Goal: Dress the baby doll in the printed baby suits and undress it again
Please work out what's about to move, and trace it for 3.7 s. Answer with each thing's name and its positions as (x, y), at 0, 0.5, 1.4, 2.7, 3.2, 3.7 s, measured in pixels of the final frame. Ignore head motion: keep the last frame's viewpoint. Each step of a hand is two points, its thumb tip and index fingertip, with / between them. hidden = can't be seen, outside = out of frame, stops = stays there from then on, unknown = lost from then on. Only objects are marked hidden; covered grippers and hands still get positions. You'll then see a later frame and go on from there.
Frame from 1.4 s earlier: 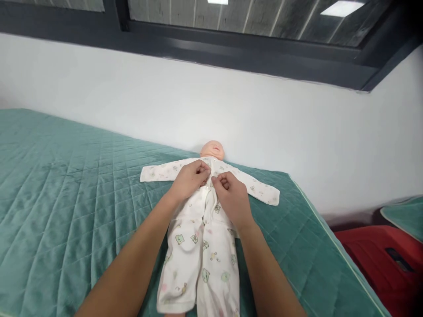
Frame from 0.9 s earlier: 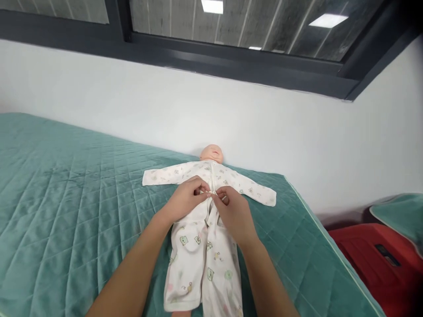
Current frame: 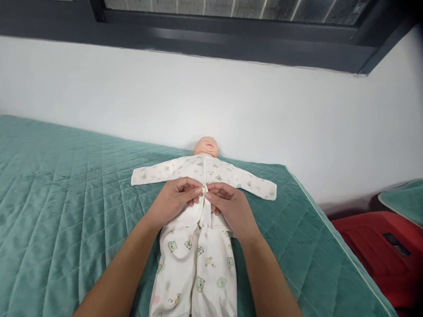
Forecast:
white printed baby shirt: (205, 174) (207, 175) (208, 172) (202, 185) stops
white printed baby pants: (195, 271) (195, 271) (195, 271) (195, 271) (195, 271) (191, 260)
left hand: (204, 188)/(205, 190) (204, 188)/(201, 192) (207, 191)/(200, 190) (149, 180)/(145, 166) (135, 183)/(137, 171) outside/(158, 302)
right hand: (204, 192)/(205, 189) (206, 194)/(205, 188) (199, 203)/(201, 191) (257, 196)/(264, 183) (263, 228)/(266, 211) outside

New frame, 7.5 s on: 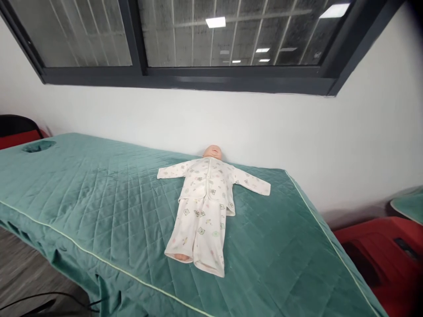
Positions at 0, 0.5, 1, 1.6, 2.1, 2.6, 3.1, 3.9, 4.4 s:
white baby garment with teal print: hidden hidden (256, 262) (275, 221) (292, 226) stops

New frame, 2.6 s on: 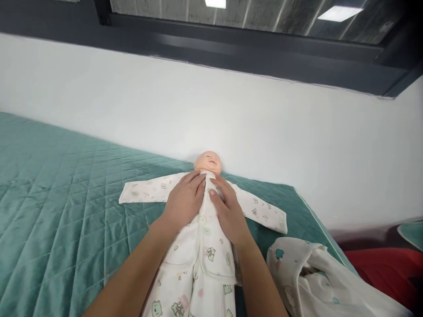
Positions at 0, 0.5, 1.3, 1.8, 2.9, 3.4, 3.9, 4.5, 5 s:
white printed baby shirt: (204, 216) (204, 219) (204, 225) (204, 218) (197, 220) (197, 219) (232, 208) (233, 201) (229, 203)
left hand: (203, 182)/(208, 174) (204, 184)/(210, 175) (206, 192)/(211, 195) (210, 192)/(204, 199) (201, 217)/(199, 219) (197, 211)/(193, 216) (178, 189)/(173, 187) (166, 180)/(169, 171) (165, 178)/(170, 172)
right hand: (212, 190)/(210, 179) (211, 190)/(208, 179) (215, 203)/(218, 187) (211, 209)/(214, 193) (203, 216)/(204, 191) (204, 213)/(198, 212) (228, 202)/(232, 194) (236, 200)/(238, 188) (237, 198)/(231, 185)

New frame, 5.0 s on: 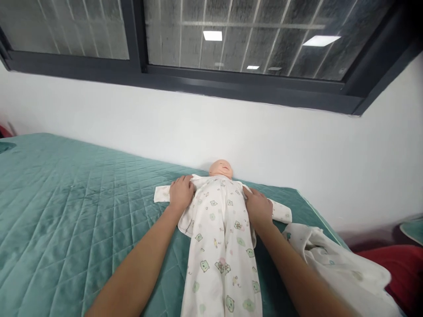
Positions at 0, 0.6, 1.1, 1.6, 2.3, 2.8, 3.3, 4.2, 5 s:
white printed baby shirt: (243, 201) (187, 206) (183, 211) (187, 209) (190, 211) (191, 216) (262, 222) (267, 226) (265, 223)
baby doll: (220, 201) (220, 201) (220, 201) (221, 206) (222, 207) (222, 206) (222, 206) (218, 198) (214, 195)
left hand: (190, 182)/(192, 177) (184, 183)/(182, 181) (184, 182)/(181, 178) (175, 185)/(180, 180) (181, 191)/(183, 180) (178, 191)/(180, 184) (178, 194)/(177, 184) (257, 203)/(253, 199) (254, 207)/(255, 200)
right hand: (249, 197)/(242, 187) (243, 185)/(236, 179) (188, 189)/(187, 185) (195, 188)/(193, 184) (194, 191)/(193, 185) (246, 191)/(239, 183) (263, 203)/(253, 191) (259, 203)/(252, 193) (269, 202)/(264, 196)

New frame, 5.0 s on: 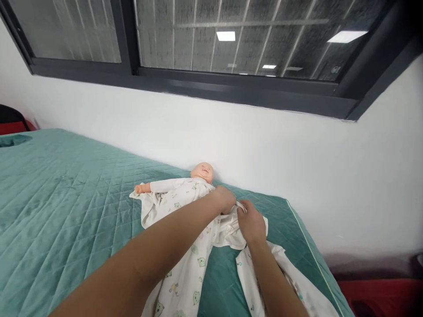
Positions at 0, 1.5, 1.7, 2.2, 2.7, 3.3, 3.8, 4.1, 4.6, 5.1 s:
white printed baby pants: (185, 269) (185, 269) (185, 269) (185, 269) (185, 269) (185, 269) (173, 242) (171, 246) (170, 256) (165, 275)
baby doll: (192, 195) (183, 192) (184, 193) (184, 195) (186, 195) (188, 197) stops
left hand: (226, 211)/(230, 205) (220, 194)/(221, 190) (220, 196)/(221, 190) (227, 204)/(224, 194) (228, 208)/(227, 197) (185, 183)/(188, 176) (186, 189)/(186, 185) (185, 185)/(188, 188) (186, 192)/(184, 194) (150, 219)/(152, 219)
right hand: (242, 208)/(240, 202) (248, 209)/(244, 206) (248, 208)/(244, 204) (248, 207)/(248, 199) (249, 202)/(251, 198) (238, 200)/(236, 202) (192, 196)/(199, 186) (188, 200)/(197, 188) (189, 200)/(195, 207) (197, 214)/(197, 216)

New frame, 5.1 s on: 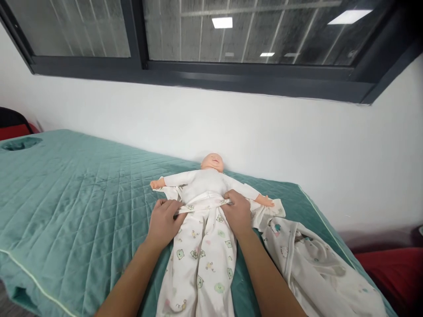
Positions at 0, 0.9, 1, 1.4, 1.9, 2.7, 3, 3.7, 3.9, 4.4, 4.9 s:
white printed baby pants: (200, 257) (201, 281) (200, 276) (199, 252) (198, 263) (181, 280) (181, 290) outside outside hidden hidden
left hand: (182, 209)/(183, 209) (182, 215)/(186, 210) (184, 212)/(188, 207) (187, 198)/(192, 190) (180, 222)/(186, 217) (186, 220)/(181, 229) (181, 229)/(173, 244) (172, 249)/(162, 265) (173, 265)/(159, 282) (161, 265)/(178, 268) (115, 311)/(146, 279)
right hand: (225, 202)/(225, 203) (227, 218)/(231, 215) (226, 216)/(231, 214) (218, 215)/(227, 208) (231, 217)/(234, 223) (218, 235)/(222, 236) (217, 253)/(219, 256) outside/(206, 288) outside unknown

